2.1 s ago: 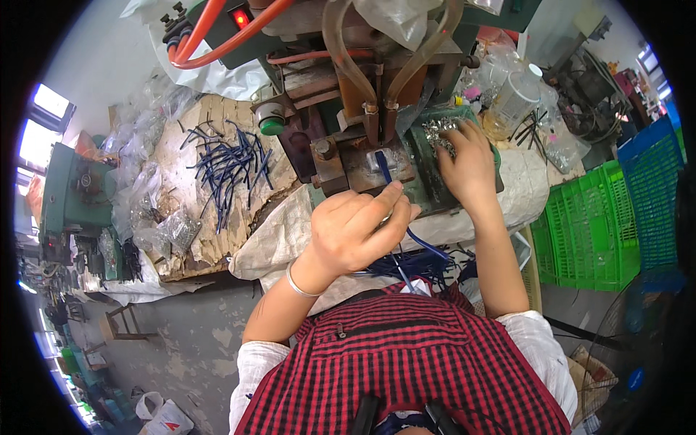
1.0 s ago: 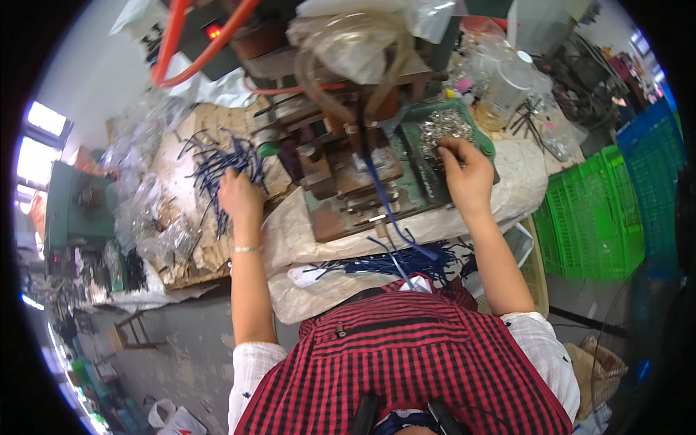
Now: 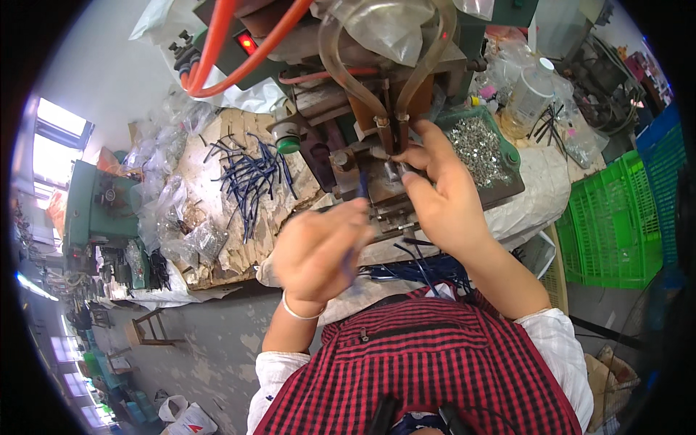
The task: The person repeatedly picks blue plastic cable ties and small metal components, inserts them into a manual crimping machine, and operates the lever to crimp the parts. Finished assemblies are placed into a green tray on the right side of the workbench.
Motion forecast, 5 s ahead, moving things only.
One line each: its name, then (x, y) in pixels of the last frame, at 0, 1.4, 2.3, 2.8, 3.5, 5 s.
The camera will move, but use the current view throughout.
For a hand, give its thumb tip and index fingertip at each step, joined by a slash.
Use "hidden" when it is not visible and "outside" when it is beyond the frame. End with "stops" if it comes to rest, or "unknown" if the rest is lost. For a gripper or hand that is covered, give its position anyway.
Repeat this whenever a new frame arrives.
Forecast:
blue plastic strip: (360, 212) (418, 220) hidden hidden hidden hidden
blue plastic strip: hidden hidden (391, 212) (426, 223) (425, 215) hidden
left hand: (367, 223)/(360, 217) (262, 179)/(265, 168) (407, 230)/(398, 221) (429, 215)/(425, 215) (239, 215)/(238, 212) (429, 217)/(427, 214)
right hand: (406, 167)/(405, 123) (501, 158)/(500, 150) (414, 172)/(420, 127) (476, 151)/(480, 144) (475, 143)/(474, 136) (473, 159)/(477, 149)

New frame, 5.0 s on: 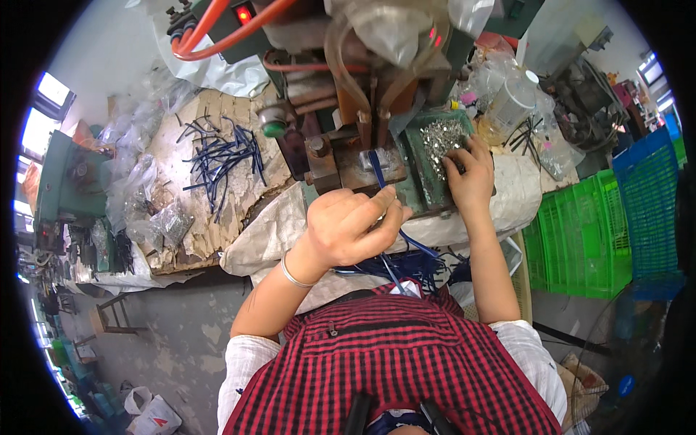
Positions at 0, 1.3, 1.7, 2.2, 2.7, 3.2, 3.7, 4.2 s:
blue plastic strip: hidden (252, 163) (289, 191) (395, 218) (394, 209) (394, 209) (394, 209) hidden
left hand: (401, 212)/(399, 207) (264, 170)/(260, 170) (297, 185)/(283, 181) (399, 208)/(398, 206) (236, 196)/(230, 186) (230, 163)/(223, 160) (232, 160)/(228, 156) (388, 226)/(401, 214)
right hand: (447, 161)/(452, 152) (386, 149)/(391, 133) (378, 147)/(389, 117) (448, 160)/(455, 150) (472, 153)/(469, 144) (479, 172)/(481, 164) (387, 147)/(394, 126) (413, 155)/(413, 130)

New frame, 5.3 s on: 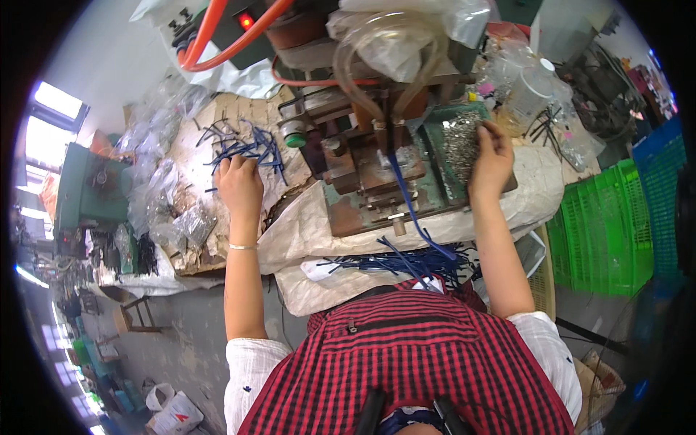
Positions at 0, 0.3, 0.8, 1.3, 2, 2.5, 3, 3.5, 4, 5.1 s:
blue plastic strip: hidden hidden (273, 152) (412, 216) (410, 207) (410, 207) (410, 207) hidden hidden hidden
blue plastic strip: hidden hidden hidden hidden hidden hidden hidden (288, 211) (406, 206) (409, 207)
left hand: (254, 167)/(254, 163) (256, 160)/(252, 153) (272, 161)/(273, 147) (410, 205)/(415, 202) (306, 207)/(304, 201) (280, 157)/(268, 159) (255, 178)/(254, 175) (307, 222)/(286, 224) (422, 242)/(431, 231) (268, 165)/(264, 161)
right hand: (480, 129)/(483, 122) (437, 140)/(435, 130) (396, 144)/(407, 115) (471, 150)/(476, 140) (493, 127)/(492, 121) (469, 145)/(469, 138) (405, 147)/(410, 124) (474, 180)/(481, 153) (476, 143)/(479, 140) (463, 130)/(463, 122)

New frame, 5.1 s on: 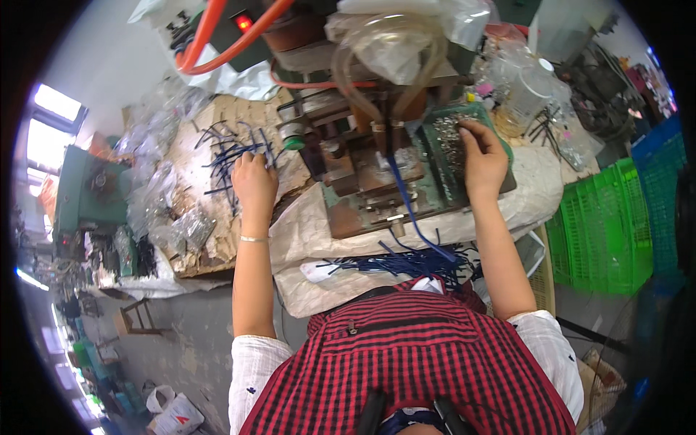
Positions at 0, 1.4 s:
left hand: (268, 166)/(263, 162) (418, 217)/(412, 216)
right hand: (463, 131)/(463, 123) (466, 151)/(472, 141)

